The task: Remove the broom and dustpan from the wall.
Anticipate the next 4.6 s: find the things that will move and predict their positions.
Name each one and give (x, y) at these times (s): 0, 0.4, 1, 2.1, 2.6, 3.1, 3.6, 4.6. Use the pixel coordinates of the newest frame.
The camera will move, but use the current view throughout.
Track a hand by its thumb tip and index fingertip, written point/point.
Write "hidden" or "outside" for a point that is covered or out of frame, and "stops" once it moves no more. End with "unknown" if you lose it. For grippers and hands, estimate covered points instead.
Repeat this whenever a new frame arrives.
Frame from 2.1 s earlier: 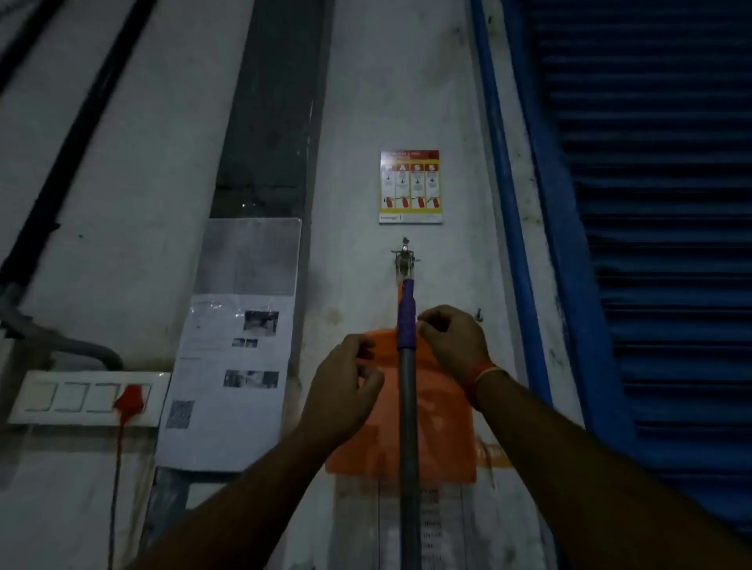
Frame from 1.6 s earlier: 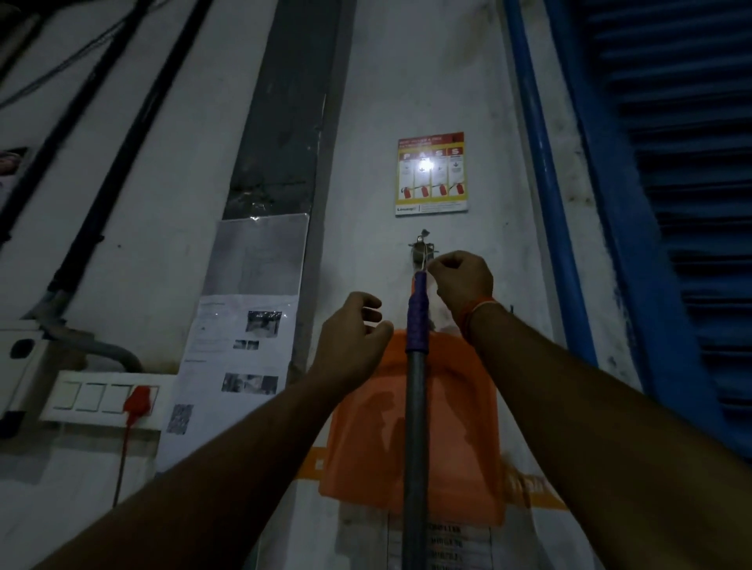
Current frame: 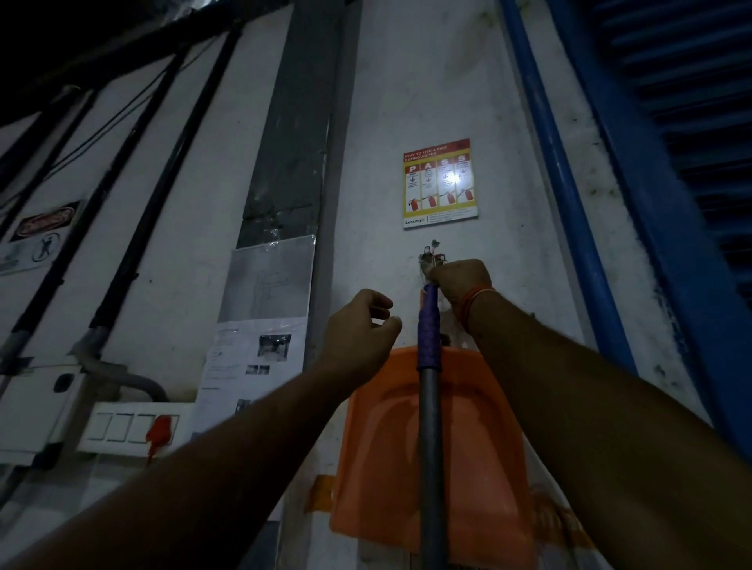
orange plastic dustpan: (423, 449) (425, 438) (425, 425) (322, 551) outside outside outside outside
grass broom with metal handle and purple grip: (431, 494) (436, 486) (446, 475) outside (304, 549) outside outside outside
left hand: (396, 313)/(388, 298) (390, 311)/(384, 296) (368, 314)/(362, 302) (349, 330)/(343, 317) (287, 371)/(305, 371) (206, 425)/(222, 420) (147, 487)/(172, 473) (123, 554)/(154, 528)
right hand: (426, 272)/(432, 277) (431, 260)/(436, 264) (442, 236)/(447, 241) (370, 320)/(361, 323) (314, 349)/(308, 348) (270, 371)/(267, 369) (223, 377)/(220, 376) (202, 382)/(202, 382)

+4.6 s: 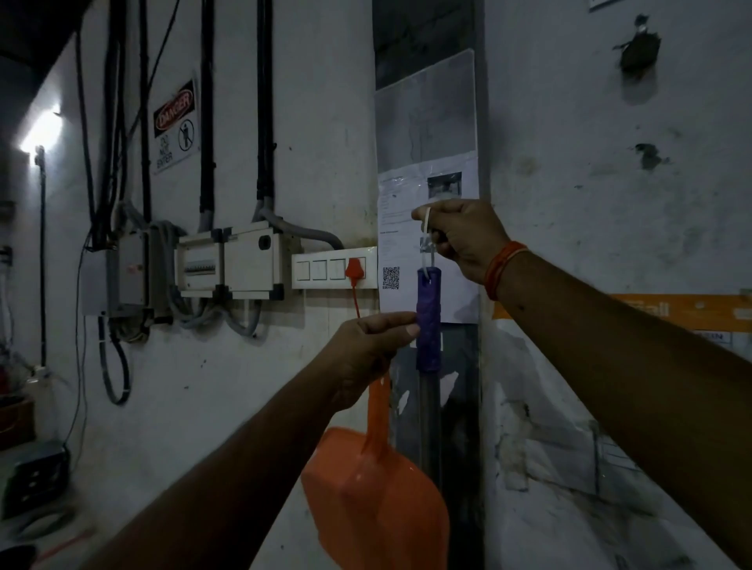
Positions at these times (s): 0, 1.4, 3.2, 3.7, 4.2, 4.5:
orange plastic dustpan: (374, 499) (396, 529) outside outside outside outside
grass broom with metal handle and purple grip: (429, 458) (422, 463) (369, 534) (392, 567) outside outside
left hand: (412, 331)/(418, 318) (415, 321)/(413, 314) (377, 402)/(380, 407) (361, 397)/(367, 400) (289, 429)/(295, 435) (249, 473)/(254, 472)
right hand: (420, 216)/(417, 216) (410, 382)/(413, 387) (388, 496)/(362, 500) unknown

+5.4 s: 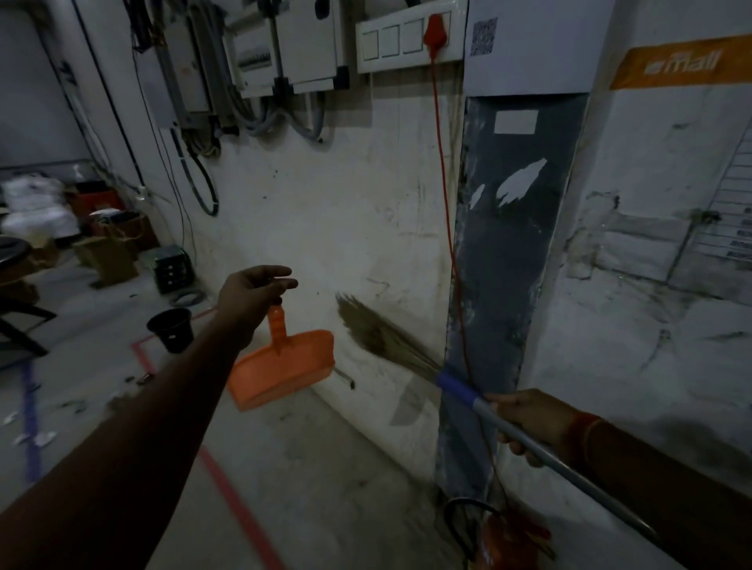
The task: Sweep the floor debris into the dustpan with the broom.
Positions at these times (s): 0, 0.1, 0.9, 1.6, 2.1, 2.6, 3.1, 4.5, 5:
orange plastic dustpan: (282, 364) (275, 392) (299, 461) (308, 456) (328, 403) (332, 393) (337, 389) (253, 434) (213, 496)
grass broom with metal handle and purple grip: (484, 409) (475, 409) (417, 417) (394, 425) (388, 424) (379, 413) (384, 396) (360, 435) (366, 482)
left hand: (282, 285)/(287, 274) (279, 297)/(285, 285) (294, 370)/(287, 361) (277, 373)/(260, 353) (249, 404)/(241, 387) (252, 424)/(242, 406) (265, 455)/(255, 422) (254, 486)/(259, 486) (214, 549)/(222, 547)
right hand: (492, 405)/(478, 400) (477, 403)/(466, 397) (412, 424)/(408, 430) (373, 437)/(377, 439) (369, 425)/(372, 430) (364, 431)/(367, 424) (371, 417)/(372, 408) (356, 421)/(349, 434) (351, 479)/(335, 449)

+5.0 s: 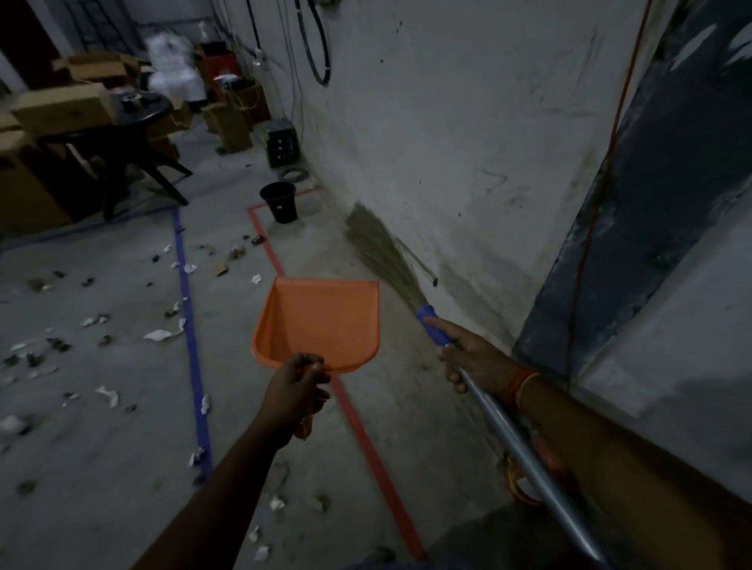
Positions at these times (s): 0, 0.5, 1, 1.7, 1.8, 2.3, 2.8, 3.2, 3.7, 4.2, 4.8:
orange plastic dustpan: (318, 326) (311, 384) (306, 434) (210, 523) (183, 556) outside (167, 459) (211, 336) (196, 323) (167, 378) outside
grass broom with metal handle and purple grip: (452, 353) (462, 375) (447, 405) (410, 454) (403, 470) (375, 505) (351, 410) (350, 321) (312, 311) (297, 349) (310, 501)
left hand: (317, 364)/(323, 364) (320, 433)/(325, 430) (315, 491)/(322, 485) outside outside outside (191, 513)/(196, 501) (233, 373)/(235, 368) (219, 358)/(221, 351) (194, 420)/(195, 414) outside
right hand: (438, 347)/(427, 318) (452, 371)/(433, 357) (440, 400)/(422, 390) (400, 451)/(383, 437) (392, 468)/(373, 448) (369, 503)/(348, 486) (346, 408)/(329, 397) (344, 321)/(332, 314) (320, 319)/(306, 302) (333, 383)/(328, 377) (343, 565)/(340, 554)

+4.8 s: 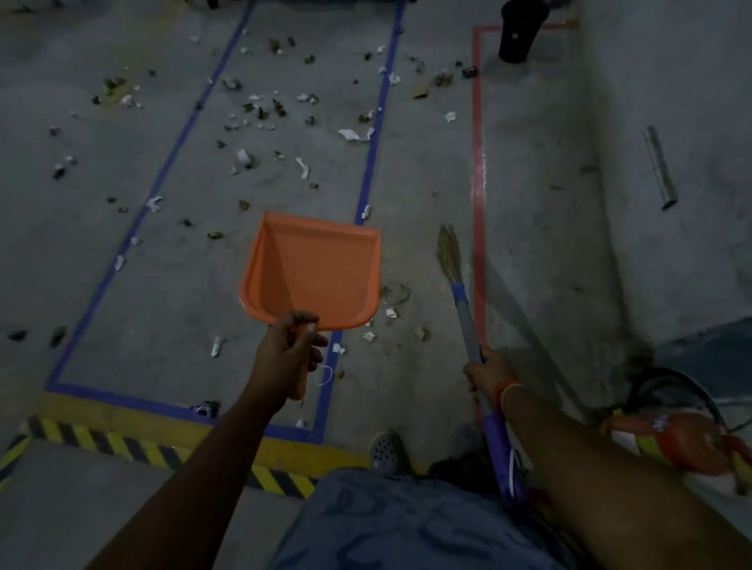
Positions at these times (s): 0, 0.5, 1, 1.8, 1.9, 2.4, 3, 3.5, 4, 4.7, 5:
orange plastic dustpan: (311, 271) (306, 377) (235, 428) (165, 361) (164, 354) (165, 329) (159, 333) (114, 351) (86, 377) (48, 402) (108, 410)
grass broom with metal handle and purple grip: (464, 315) (482, 393) (443, 491) (383, 396) (387, 397) (324, 363) (303, 410) (296, 388) (244, 435) (280, 370) (289, 372)
crumpled brown scrap: (422, 333) (422, 333) (422, 333) (422, 333) (422, 333) (422, 333) (422, 333) (247, 278) (283, 263) stops
left hand: (311, 327)/(316, 322) (303, 440)/(311, 432) (234, 500)/(243, 484) (152, 424)/(162, 416) (151, 416)/(162, 407) (156, 386)/(165, 377) (153, 393)/(161, 384) (115, 413)/(123, 403) (91, 438)/(96, 429) (68, 456)/(77, 445) (143, 459)/(147, 449)
right hand: (471, 372)/(470, 364) (485, 455)/(487, 436) (438, 540)/(438, 529) (375, 475)/(395, 441) (374, 469)/(397, 440) (324, 412)/(336, 386) (290, 467)/(302, 457) (295, 459)/(313, 425) (243, 484)/(243, 482) (319, 407)/(316, 388) (357, 389)/(335, 368)

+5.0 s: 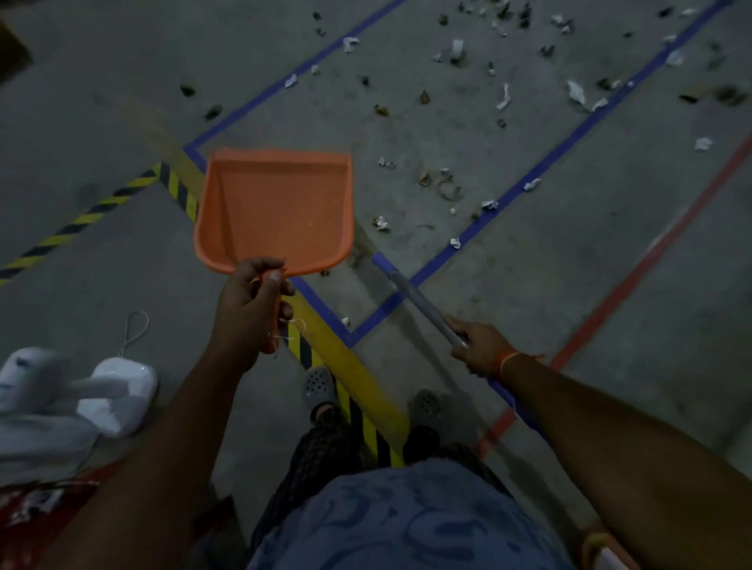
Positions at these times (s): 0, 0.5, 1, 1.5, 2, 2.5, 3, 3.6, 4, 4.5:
orange plastic dustpan: (275, 213) (261, 237) (282, 248) (259, 248) (201, 267) (155, 249) (132, 198) (177, 156) (163, 164) (141, 134)
grass broom with metal handle and purple grip: (405, 287) (396, 363) (428, 312) (396, 292) (364, 333) (341, 287) (345, 273) (344, 224) (377, 248) (326, 212)
white paper strip: hidden hidden hidden hidden (315, 206) (315, 206) (315, 206) (338, 143) stops
left hand: (276, 273)/(281, 267) (272, 302)/(278, 296) (294, 315)/(298, 307) (276, 316)/(281, 308) (220, 331)/(226, 322) (179, 309)/(185, 302) (161, 256)/(167, 250) (204, 216)/(208, 209) (192, 224)/(196, 218) (175, 197)/(179, 191)
right hand: (455, 348)/(445, 315) (462, 380)/(440, 364) (472, 338)/(467, 332) (450, 329)/(440, 305) (410, 348)/(395, 333) (390, 314)/(386, 300) (375, 290)/(374, 286) (380, 258)/(378, 245) (406, 271)/(401, 270) (368, 245)/(361, 237)

